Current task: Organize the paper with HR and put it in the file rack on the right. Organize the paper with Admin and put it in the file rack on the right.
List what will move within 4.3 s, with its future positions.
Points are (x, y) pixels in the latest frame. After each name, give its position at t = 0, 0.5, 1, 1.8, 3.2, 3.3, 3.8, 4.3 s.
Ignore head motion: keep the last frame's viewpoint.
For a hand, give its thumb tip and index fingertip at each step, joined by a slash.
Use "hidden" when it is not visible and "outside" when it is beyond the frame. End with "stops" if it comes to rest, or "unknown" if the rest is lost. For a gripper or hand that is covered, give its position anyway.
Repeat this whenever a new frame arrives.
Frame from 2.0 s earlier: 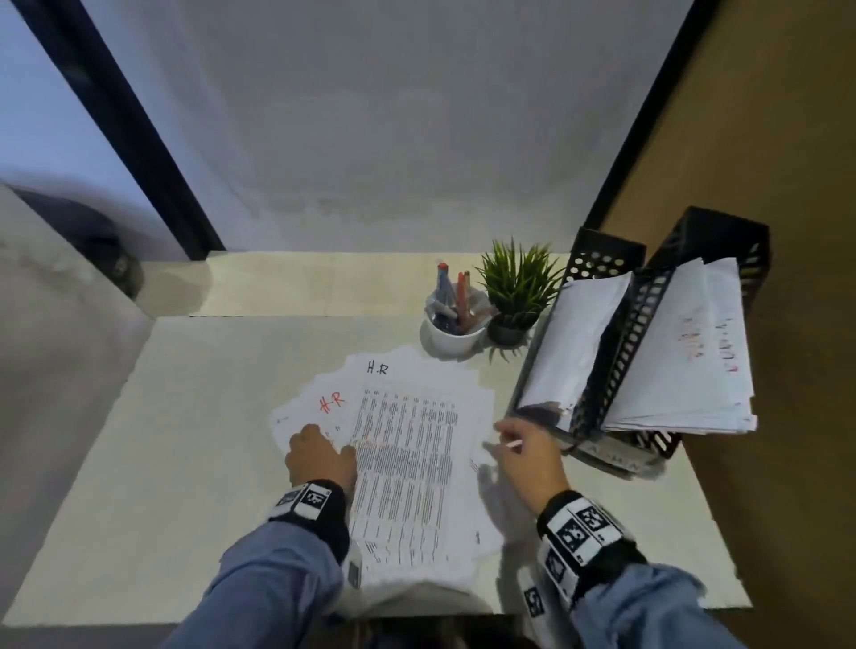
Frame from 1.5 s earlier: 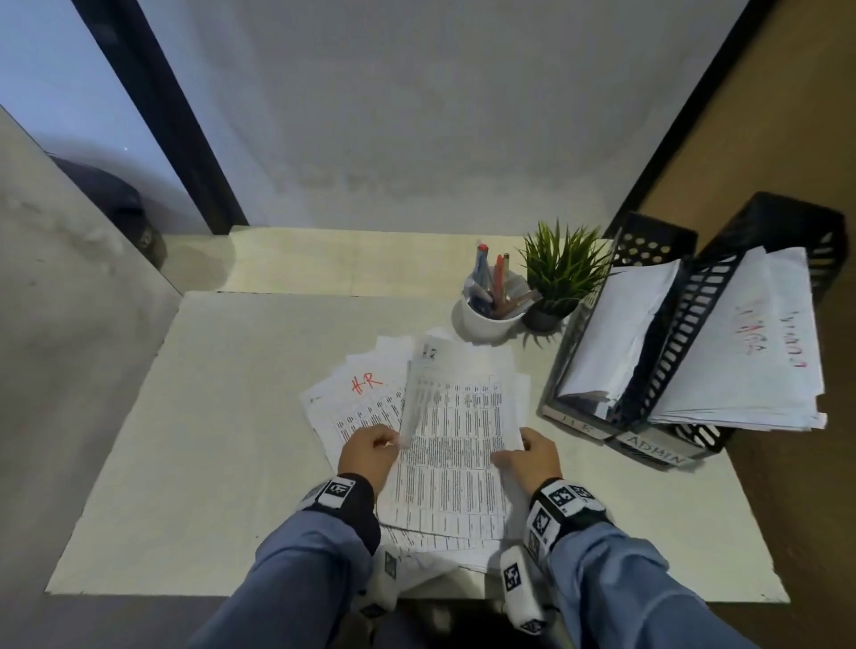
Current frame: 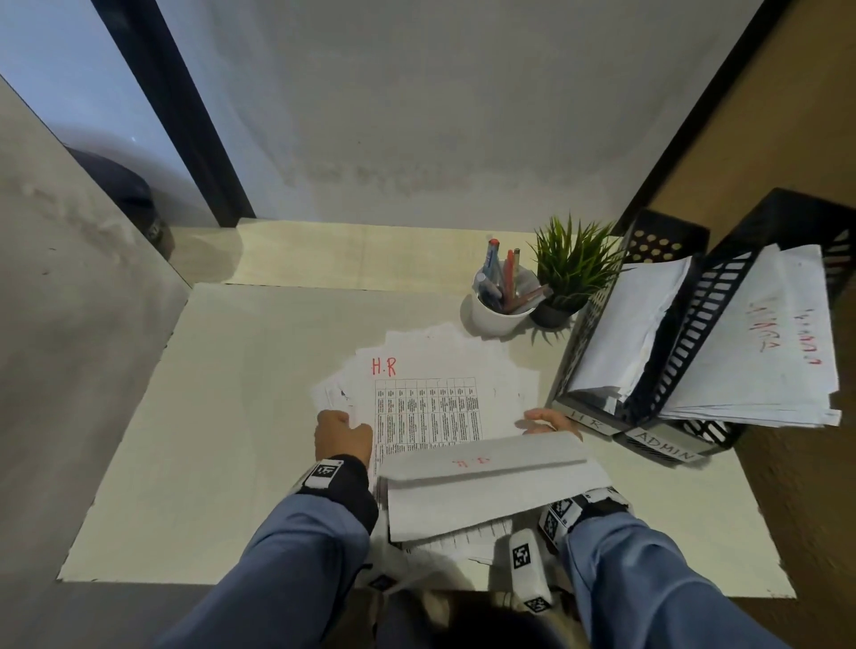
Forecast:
stack of HR papers: (461, 475) (467, 472) (459, 464) (474, 380) (661, 266) (674, 265) (641, 289) (628, 333)
stack of Admin papers: hidden (374, 376) (374, 376) (374, 376) (374, 376) (374, 376) (374, 376) (444, 448)
left hand: (358, 429)/(349, 418) (369, 418)/(382, 410) (397, 411)/(410, 419) (427, 395)/(420, 390) (644, 244)/(638, 253) (655, 247)/(645, 254) (645, 287)/(625, 290) (394, 414)/(362, 405)

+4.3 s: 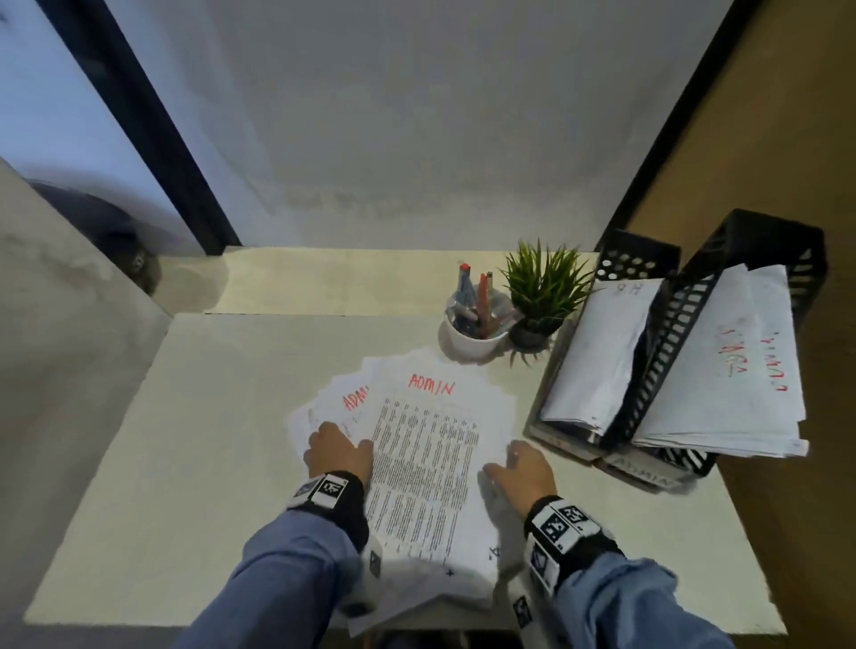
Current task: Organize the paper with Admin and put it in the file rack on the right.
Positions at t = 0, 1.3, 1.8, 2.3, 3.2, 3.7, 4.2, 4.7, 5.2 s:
stack of Admin papers: (423, 475) (424, 486) (431, 486) (439, 486) (431, 503) (442, 503) (449, 466) (448, 348) (510, 336)
left hand: (366, 444)/(336, 434) (311, 446)/(325, 420) unknown
right hand: (491, 463)/(501, 456) (486, 477)/(487, 479) unknown

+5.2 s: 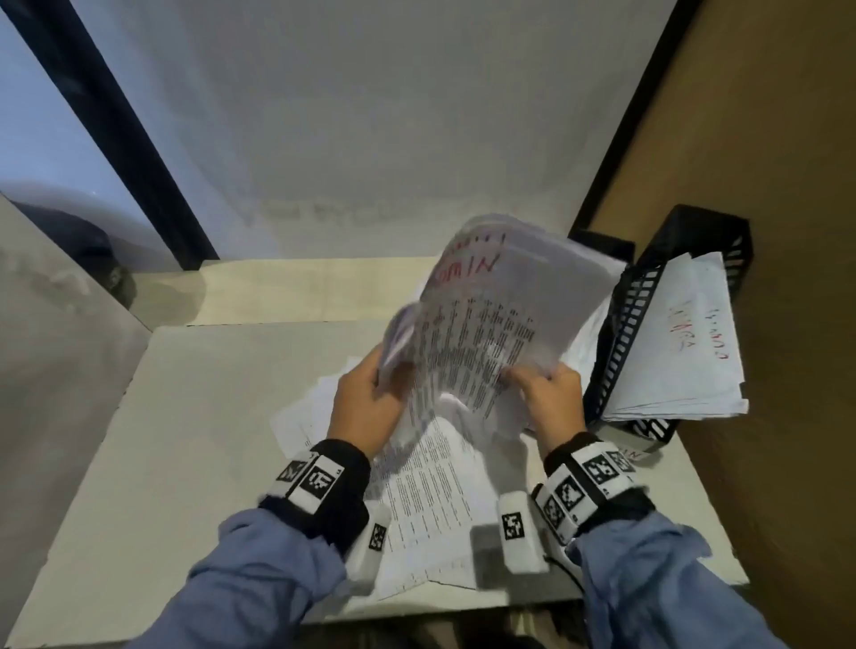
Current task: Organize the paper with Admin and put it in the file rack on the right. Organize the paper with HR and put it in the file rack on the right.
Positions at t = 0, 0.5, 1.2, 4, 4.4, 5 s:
stack of Admin papers: (682, 345) (707, 337) hidden hidden hidden hidden
stack of Admin papers: (488, 328) (642, 285) (765, 284) (701, 340) stops
stack of HR papers: (421, 488) (421, 488) (421, 488) (421, 494) (418, 495) (440, 514)
left hand: (410, 362)/(414, 358) (634, 302)/(638, 275) (696, 342)/(711, 281) (352, 452)/(331, 450) (338, 466)/(325, 462) (323, 491)/(344, 488)
right hand: (504, 368)/(508, 361) (706, 354)/(761, 362) (719, 344)/(697, 349) (475, 459)/(473, 454) (455, 478)/(469, 476) unknown

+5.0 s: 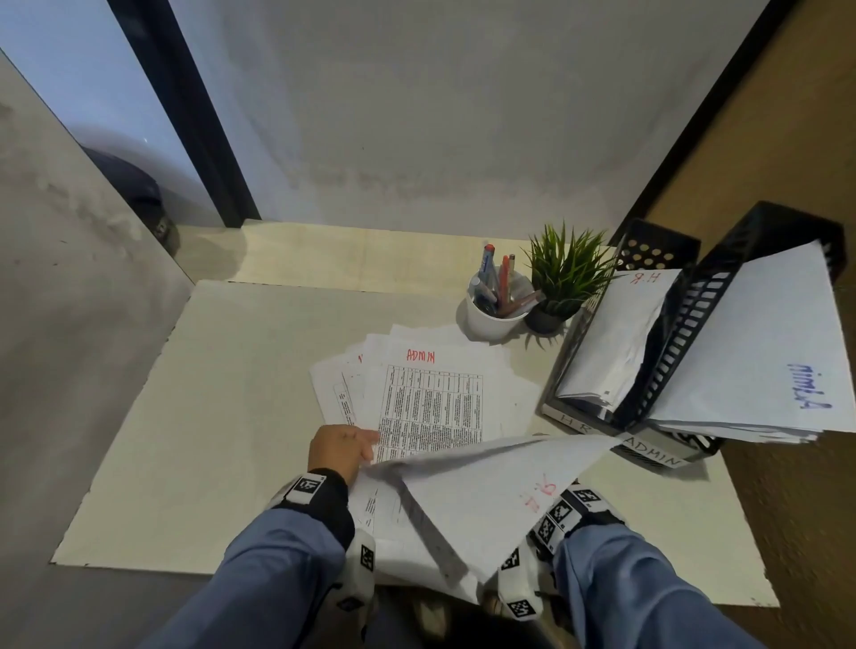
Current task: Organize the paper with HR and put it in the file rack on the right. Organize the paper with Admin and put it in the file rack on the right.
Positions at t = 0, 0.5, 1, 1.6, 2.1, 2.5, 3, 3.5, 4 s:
stack of HR papers: (617, 339) (617, 339) (617, 339) (617, 339) (649, 291) (670, 309) hidden hidden hidden
stack of HR papers: (468, 495) (454, 470) (456, 369) (545, 273) (621, 267) (677, 255) (621, 294) (616, 331) (616, 331)
stack of Admin papers: (431, 399) (431, 399) (431, 399) (431, 399) (431, 399) (431, 399) (431, 399) (469, 432) (437, 445)
left hand: (351, 458)/(373, 458) (389, 482)/(415, 444) (409, 398)/(410, 394) (499, 264)/(514, 265) (624, 234)/(626, 233) (669, 217)/(679, 217) (613, 311)/(601, 333) (408, 398)/(389, 391) (376, 436)/(363, 428)

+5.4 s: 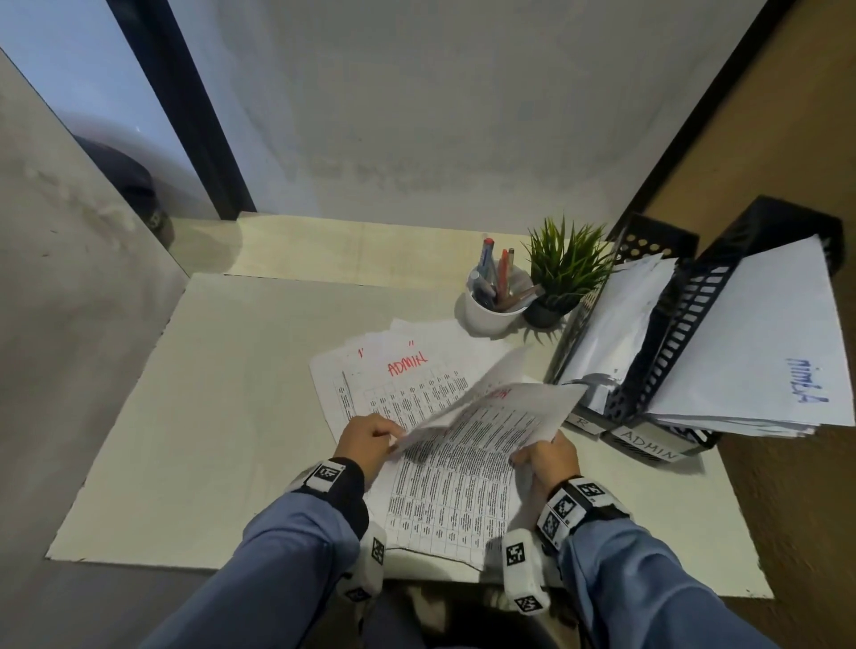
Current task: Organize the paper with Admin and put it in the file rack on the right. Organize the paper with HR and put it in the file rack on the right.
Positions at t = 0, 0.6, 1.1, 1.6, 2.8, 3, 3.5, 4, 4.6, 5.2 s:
stack of Admin papers: (760, 345) (760, 345) (760, 345) (760, 345) (760, 345) (760, 345) (770, 371) (770, 361) (771, 349) hidden
stack of Admin papers: (455, 455) (447, 451) (455, 455) (448, 458) (470, 387) (483, 387) (812, 301) outside (758, 321) (765, 341)
stack of HR papers: hidden (573, 402) (573, 402) (573, 402) (573, 402) (573, 402) (573, 402) (573, 402) (573, 402) (461, 448)
left hand: (382, 445)/(409, 444) (387, 418)/(367, 416) (370, 409)/(390, 393) (376, 409)/(389, 410) (428, 383)/(432, 384) (441, 387)/(446, 392) (696, 317)/(770, 252) (753, 364)/(800, 296) (712, 407)/(710, 352) (392, 423)/(373, 401)

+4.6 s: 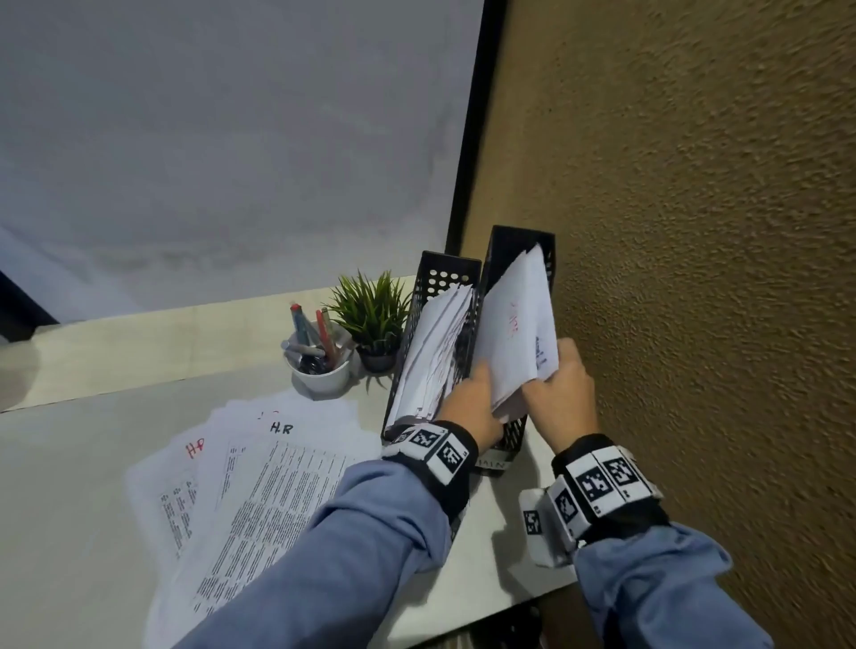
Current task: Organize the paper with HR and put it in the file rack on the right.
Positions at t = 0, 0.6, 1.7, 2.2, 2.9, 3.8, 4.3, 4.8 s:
stack of HR papers: (431, 355) (431, 355) (431, 355) (431, 355) (431, 355) (431, 355) (431, 355) (454, 314)
stack of Admin papers: (512, 332) (536, 342) stops
stack of HR papers: (261, 515) (274, 539) (229, 580) (226, 573) (207, 584) (215, 471) (189, 340) (305, 283)
left hand: (499, 417)/(491, 367) (220, 530)/(199, 510) (189, 578)/(205, 560) (169, 545)/(139, 547) (167, 557)/(186, 551) (234, 497)/(227, 498) (239, 325)/(250, 338) (345, 279)/(355, 296)
right hand: (526, 369)/(537, 347) (369, 520)/(359, 521) (368, 520)/(357, 518) (362, 519)/(347, 512) (338, 510)/(342, 504) (322, 467)/(328, 447) (393, 366)/(440, 378) (439, 348)/(436, 344)

